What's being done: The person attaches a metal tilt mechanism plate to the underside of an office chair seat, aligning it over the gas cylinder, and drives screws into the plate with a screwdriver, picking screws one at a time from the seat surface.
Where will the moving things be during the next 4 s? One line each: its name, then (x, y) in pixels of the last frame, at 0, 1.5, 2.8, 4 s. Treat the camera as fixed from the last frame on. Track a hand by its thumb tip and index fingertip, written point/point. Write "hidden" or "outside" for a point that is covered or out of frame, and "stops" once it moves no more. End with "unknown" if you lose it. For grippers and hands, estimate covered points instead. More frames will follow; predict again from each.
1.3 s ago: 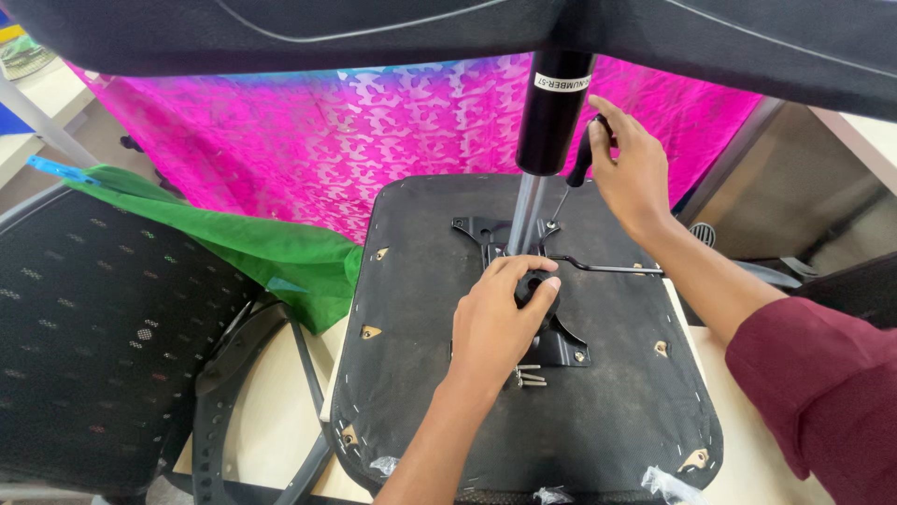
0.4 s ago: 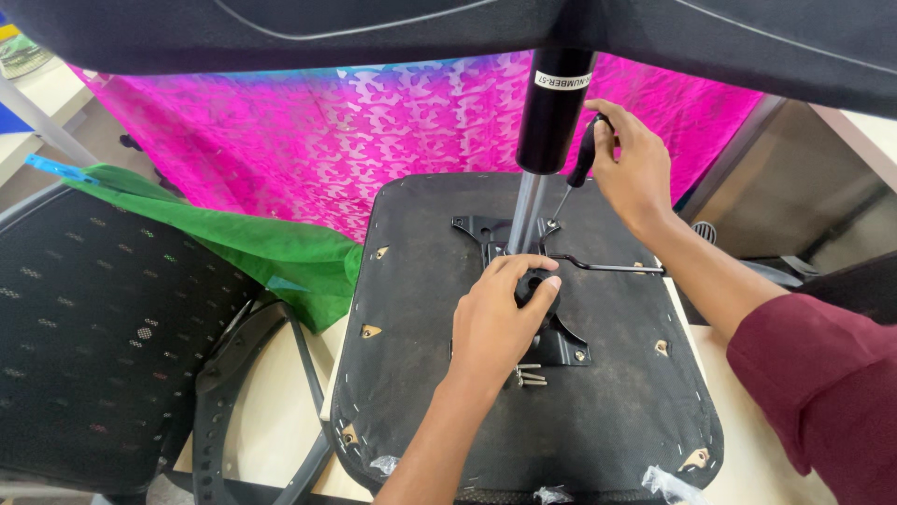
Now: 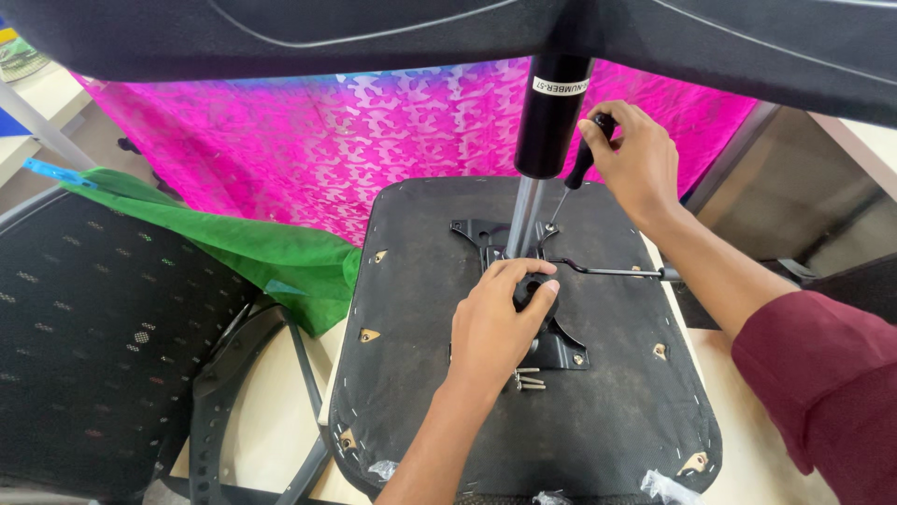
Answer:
black-handled screwdriver: (577, 173) (584, 297) (511, 289) (509, 291)
silver screw: hidden (481, 374) (461, 378) (443, 248)
left hand: (555, 286)/(550, 273) (490, 386)/(479, 365) (466, 388)/(454, 376) (440, 225)/(439, 223)
right hand: (583, 126)/(596, 121) (586, 215)/(597, 196) (525, 224)/(530, 214) (517, 230)/(526, 223)

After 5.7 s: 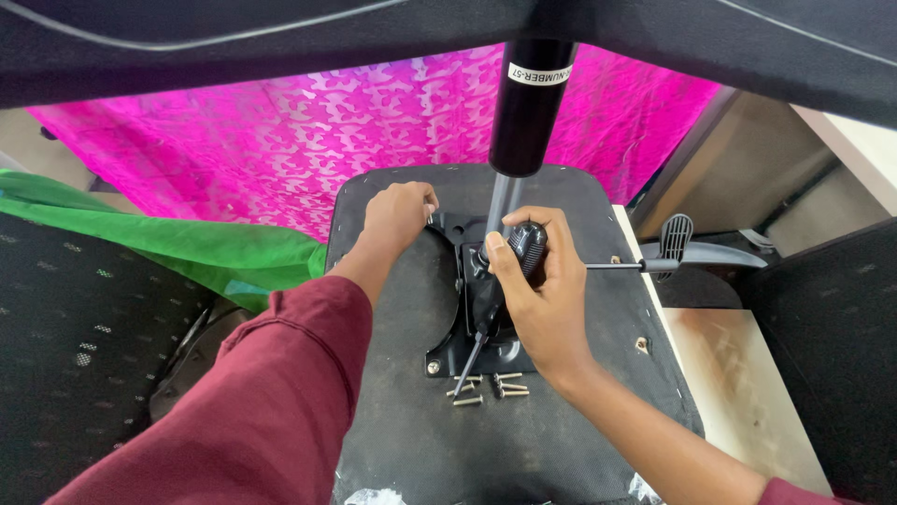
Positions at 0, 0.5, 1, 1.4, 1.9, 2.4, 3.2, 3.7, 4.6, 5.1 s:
black-handled screwdriver: (492, 300) (492, 301) (491, 301) (492, 301) (492, 300) (491, 300) (492, 300) (489, 249) (390, 156) (412, 156)
left hand: (430, 206)/(431, 203) (434, 215)/(428, 211) (435, 210)/(424, 204) (427, 211)/(438, 205) (422, 214)/(438, 213) (433, 212)/(442, 202) (432, 194)/(434, 156) (500, 241)/(509, 210) (387, 130)/(347, 78) (416, 134)/(384, 80)
right hand: (493, 240)/(505, 229) (493, 239)/(508, 230) (492, 241)/(507, 230) (492, 241)/(507, 227) (491, 241)/(506, 228) (492, 242)/(506, 229) (494, 241)/(508, 228) (512, 216)/(527, 202) (451, 299)/(460, 296) (453, 299)/(464, 297)

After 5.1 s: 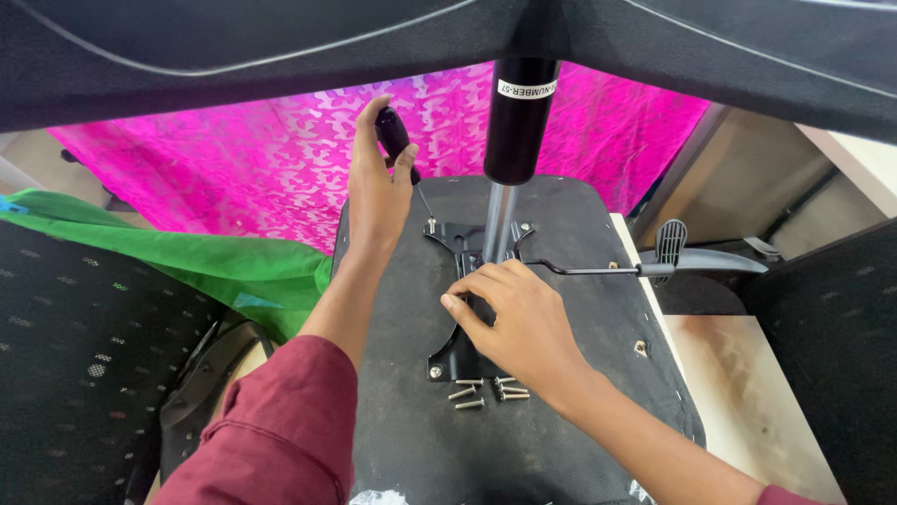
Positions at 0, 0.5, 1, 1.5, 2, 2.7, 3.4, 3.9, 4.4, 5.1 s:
black-handled screwdriver: (409, 167) (413, 162) (427, 162) (433, 164) (435, 163) (428, 161) (432, 164) stops
left hand: (413, 146)/(381, 95) (416, 139)/(389, 82) (437, 118)/(426, 95) (435, 101)/(424, 60) (459, 116)/(434, 86) (442, 116)/(419, 80) (453, 113)/(428, 80) (432, 97)/(421, 68) (454, 118)/(431, 83) (457, 115)/(432, 81)

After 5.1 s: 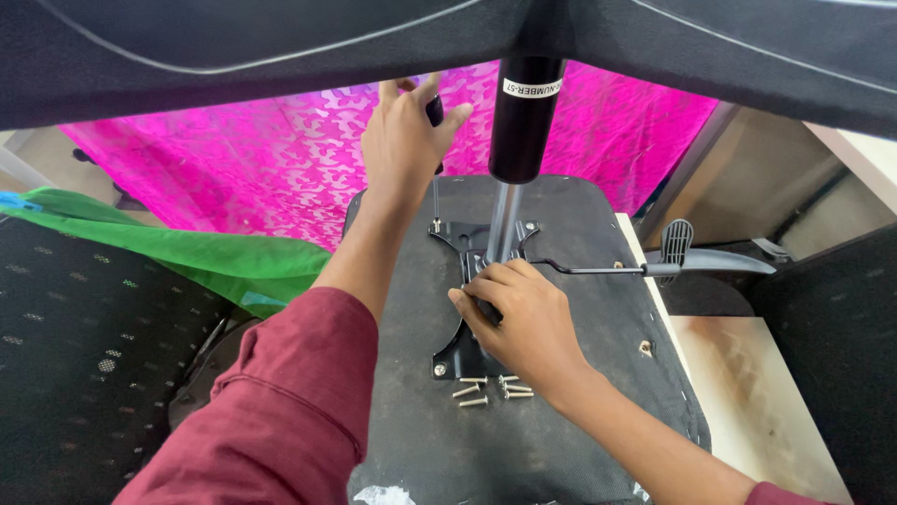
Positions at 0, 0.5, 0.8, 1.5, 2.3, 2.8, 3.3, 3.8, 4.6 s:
left hand: (458, 114)/(433, 81) (437, 100)/(429, 71) (443, 105)/(432, 79) (442, 106)/(432, 82) (430, 100)/(421, 65) (443, 101)/(432, 75) (442, 107)/(431, 87) (437, 104)/(432, 88) (443, 100)/(435, 74)

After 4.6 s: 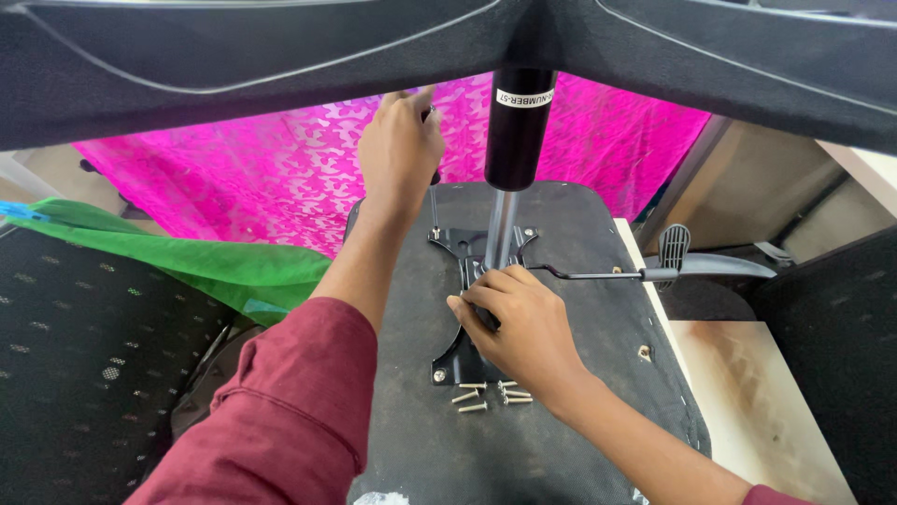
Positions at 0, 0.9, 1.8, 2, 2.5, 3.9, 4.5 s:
left hand: (439, 111)/(431, 86) (450, 121)/(433, 94) (441, 116)/(434, 102) (445, 116)/(431, 93) (442, 122)/(433, 105) (446, 122)/(437, 104) (435, 113)/(426, 83)

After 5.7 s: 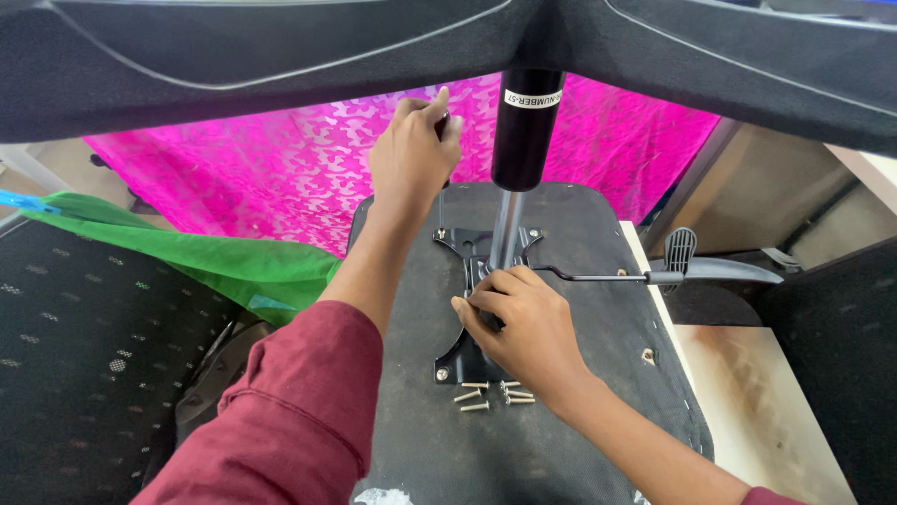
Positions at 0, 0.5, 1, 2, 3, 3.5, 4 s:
left hand: (455, 117)/(446, 92) (469, 123)/(449, 108) (447, 131)/(436, 112) (456, 132)/(442, 99) (454, 130)/(441, 109) (441, 128)/(422, 83) (442, 125)/(436, 95)

